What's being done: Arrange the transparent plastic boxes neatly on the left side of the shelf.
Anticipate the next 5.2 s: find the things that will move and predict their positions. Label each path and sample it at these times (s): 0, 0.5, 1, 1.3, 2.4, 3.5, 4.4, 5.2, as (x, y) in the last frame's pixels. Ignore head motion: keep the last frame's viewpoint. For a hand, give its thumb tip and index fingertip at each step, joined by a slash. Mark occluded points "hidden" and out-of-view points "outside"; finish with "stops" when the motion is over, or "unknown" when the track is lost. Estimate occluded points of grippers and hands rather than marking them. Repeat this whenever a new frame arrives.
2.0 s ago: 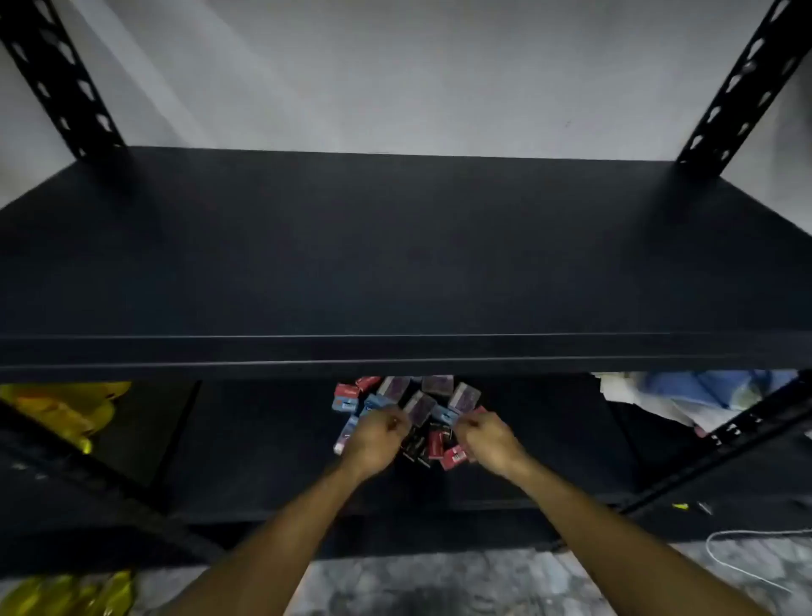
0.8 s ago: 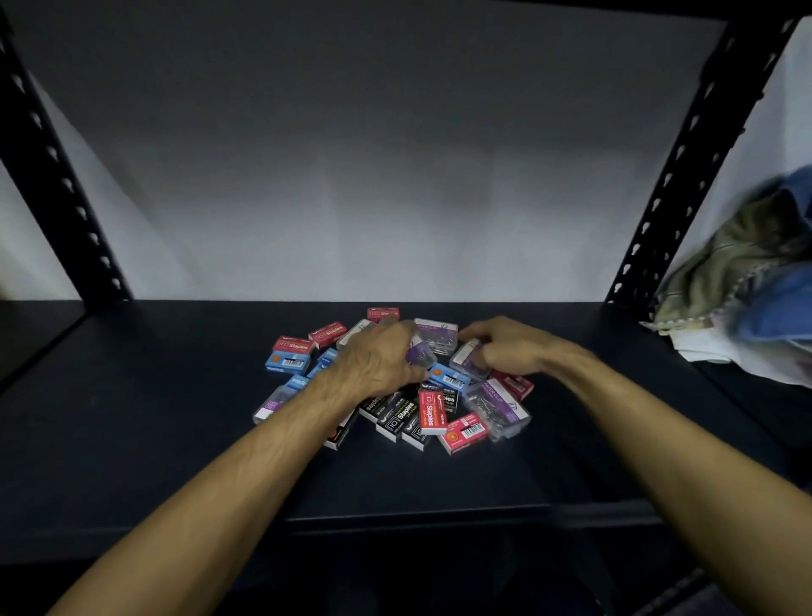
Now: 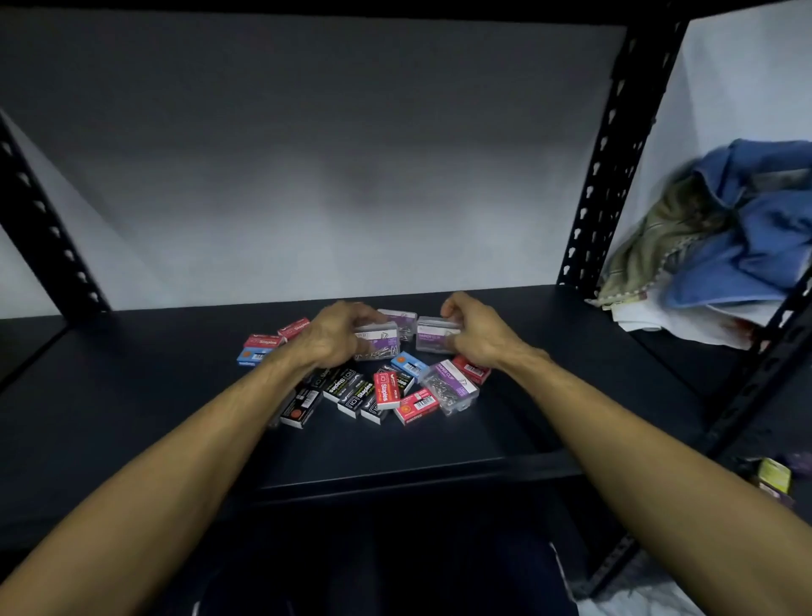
transparent plastic box with purple label: (377, 340) (356, 331) (209, 326) (164, 342) (144, 349) (123, 348) stops
transparent plastic box with purple label: (438, 335) (419, 325) (303, 321) (238, 329) (218, 343) hidden (207, 338) (207, 338)
transparent plastic box with purple label: (252, 395) (252, 395) (252, 395) (252, 395) (252, 395) (252, 395) (267, 369) (277, 337)
transparent plastic box with purple label: (321, 326) (321, 326) (321, 326) (321, 326) (321, 326) (318, 336) (347, 343) (356, 343)
left hand: (369, 348)/(384, 319) (348, 340)/(362, 311) (198, 339)/(218, 308) (153, 352)/(174, 324) (131, 360)/(156, 332) (244, 378)/(258, 343) (270, 397)/(264, 355) (275, 343)/(287, 313)
right hand: (440, 339)/(443, 317) (425, 328)/(418, 303) (306, 325)/(297, 300) (243, 334)/(232, 309) (220, 350)/(212, 322) (331, 320)/(315, 314) (349, 363)/(350, 333) (352, 370)/(358, 330)

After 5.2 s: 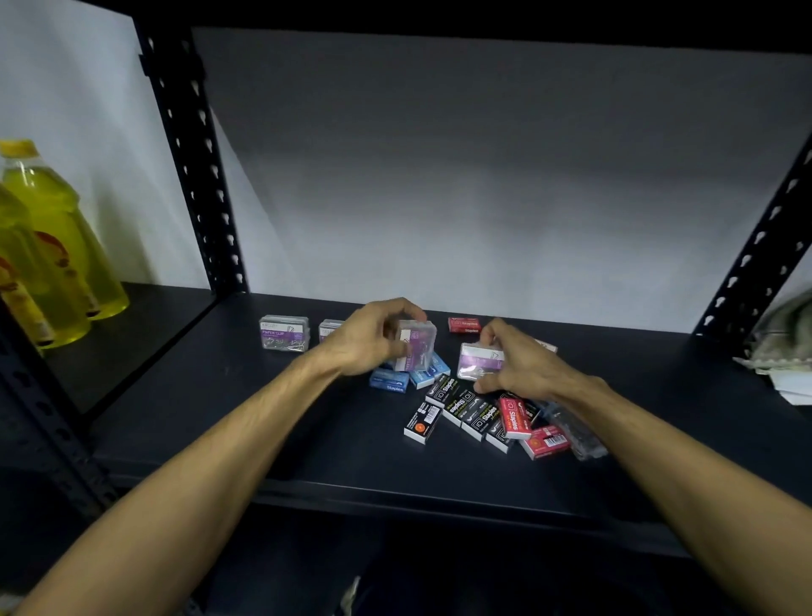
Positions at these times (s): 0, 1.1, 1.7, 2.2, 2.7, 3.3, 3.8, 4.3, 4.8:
transparent plastic box with purple label: (412, 344) (372, 349) (273, 361) (263, 360) (261, 359) (260, 358) (271, 358) stops
transparent plastic box with purple label: (481, 362) (441, 346) (337, 366) (326, 365) stops
transparent plastic box with purple label: (547, 347) (547, 347) (547, 347) (547, 347) (547, 347) (547, 347) (547, 347) (532, 352) (523, 359)
transparent plastic box with purple label: (582, 437) (582, 437) (582, 437) (582, 437) (582, 437) (582, 437) (586, 432) (590, 428) (581, 413)
left hand: (407, 349)/(422, 321) (360, 352)/(381, 329) (257, 360)/(280, 342) (248, 360)/(270, 344) (247, 359)/(270, 341) (257, 349)/(271, 333) (360, 305)/(368, 295) (547, 355)/(557, 333) (541, 382)/(534, 341)
right hand: (474, 389)/(484, 350) (449, 358)/(446, 332) (341, 376)/(338, 348) (327, 377)/(324, 352) (327, 375)/(324, 352) (328, 371)/(329, 336) (421, 355)/(419, 337) (593, 405)/(604, 398) (585, 427)/(590, 414)

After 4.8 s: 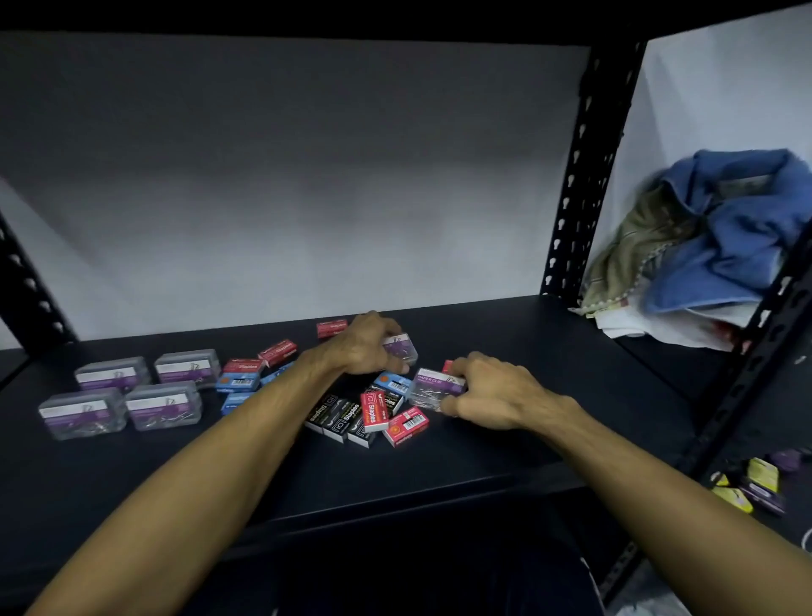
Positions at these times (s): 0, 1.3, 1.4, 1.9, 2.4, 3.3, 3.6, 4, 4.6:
transparent plastic box with purple label: (400, 349) (359, 357) (349, 356) (210, 384) (55, 455) (62, 456) (59, 456) (51, 457) (45, 457)
transparent plastic box with purple label: (436, 390) (435, 368) (424, 364) (291, 377) (147, 441) (124, 450) (125, 449) (121, 450) (114, 434)
left hand: (406, 368)/(398, 330) (355, 370)/(368, 339) (343, 371)/(357, 337) (192, 402)/(215, 361) (28, 482)/(57, 432) (41, 481)/(58, 435) (39, 481)/(56, 434) (43, 474)/(57, 430) (136, 373)/(138, 354)
right hand: (437, 402)/(446, 388) (439, 379)/(436, 351) (428, 377)/(425, 348) (303, 390)/(296, 359) (165, 454)/(161, 415) (140, 458)/(143, 419) (143, 455)/(144, 415) (141, 455)/(141, 412) (212, 410)/(213, 379)

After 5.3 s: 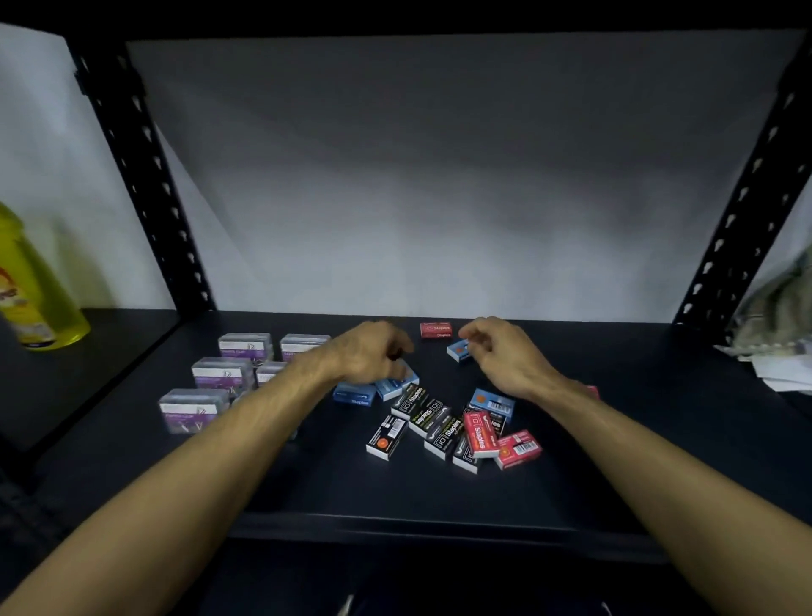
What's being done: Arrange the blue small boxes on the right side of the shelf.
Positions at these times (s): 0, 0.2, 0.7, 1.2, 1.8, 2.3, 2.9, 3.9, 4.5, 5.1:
small blue staple box: (405, 377) (407, 373) (422, 359) (426, 351) (430, 364) (430, 363) (443, 356) (634, 374) stops
small blue staple box: (459, 349) (461, 347) (472, 354) (475, 353) (481, 371) (487, 369) (508, 357) (720, 374) (726, 373) (677, 377)
left hand: (408, 372)/(409, 348) (412, 377)/(409, 358) (421, 381)/(437, 346) (426, 366)/(429, 350) (417, 368)/(434, 354) (420, 368)/(430, 358) (435, 362)/(442, 354) (618, 378)/(625, 367) (622, 374)/(629, 364) (594, 353)/(582, 328)
right hand: (471, 343)/(460, 334) (472, 343)/(456, 330) (478, 359)/(467, 335) (478, 361)/(478, 344) (484, 375)/(476, 350) (492, 378)/(490, 364) (506, 362)/(501, 352) (698, 379)/(692, 373) (702, 378)/(693, 371) (653, 350)/(654, 326)

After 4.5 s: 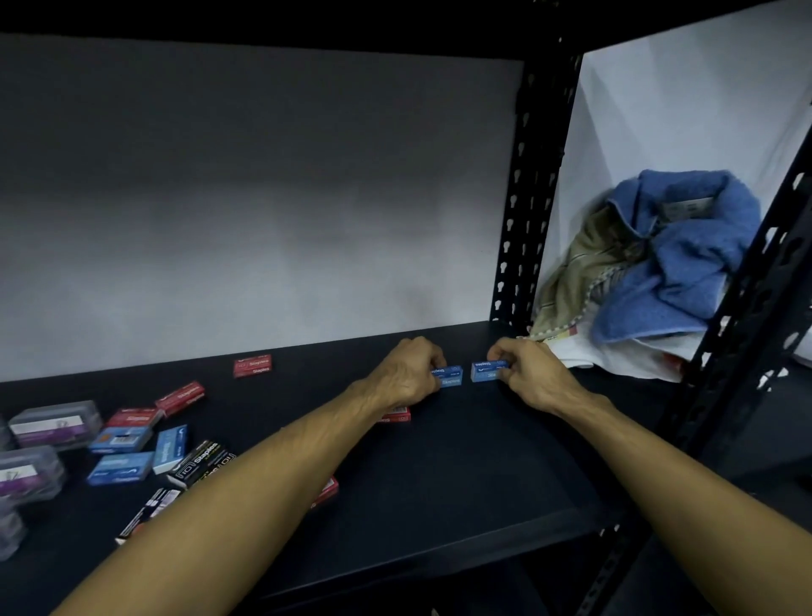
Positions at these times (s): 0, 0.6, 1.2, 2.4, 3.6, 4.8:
small blue staple box: (121, 467) (121, 467) (121, 467) (141, 458) (148, 446) (415, 396)
small blue staple box: (170, 448) (170, 448) (170, 448) (195, 430) (210, 428) (470, 393)
left hand: (435, 380)/(442, 368) (394, 367)/(388, 342) (124, 444)/(132, 423) (141, 482)/(150, 435) (144, 452)/(153, 428) (412, 401)/(422, 387)
right hand: (501, 371)/(492, 366) (451, 354)/(453, 329) (171, 431)/(182, 410) (215, 439)/(199, 420) (227, 426)/(210, 413) (480, 393)/(465, 388)

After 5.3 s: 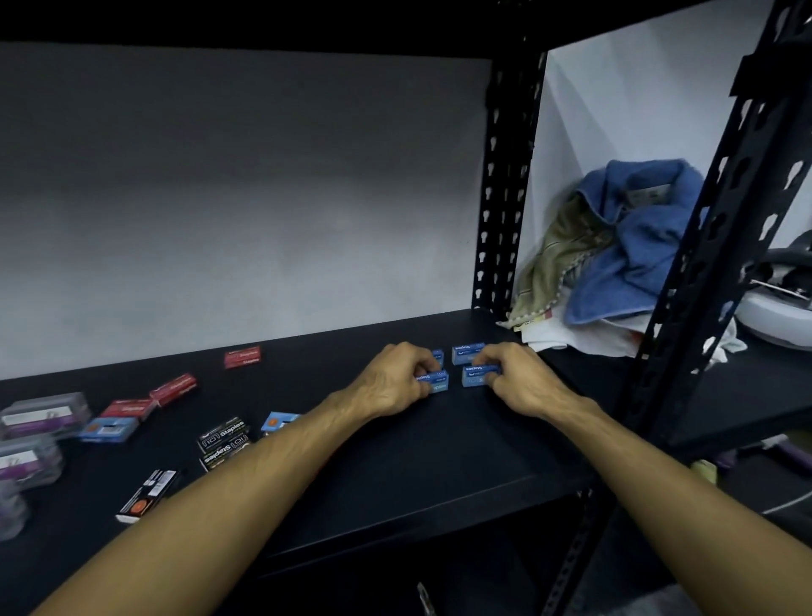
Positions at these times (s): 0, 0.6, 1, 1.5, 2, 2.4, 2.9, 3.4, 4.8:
small blue staple box: (108, 429) (108, 429) (108, 429) (112, 430) (115, 430) (123, 431) (152, 430) (157, 422) (302, 385)
small blue staple box: (280, 422) (280, 422) (280, 422) (280, 422) (258, 420) (217, 416) (218, 410) (229, 409) (369, 371)
left hand: (430, 385)/(437, 369) (439, 382)/(443, 365) (393, 359)/(392, 334) (184, 393)/(188, 379) (111, 432)/(132, 410) (113, 427)/(125, 411) (154, 443)/(165, 413) (151, 439)/(179, 403) (304, 397)/(305, 384)
right hand: (491, 374)/(474, 366) (491, 371)/(476, 359) (453, 348)/(450, 330) (294, 401)/(291, 389) (242, 417)/(250, 403) (214, 419)/(205, 399) (222, 405)/(213, 389) (245, 414)/(227, 390) (376, 374)/(365, 370)

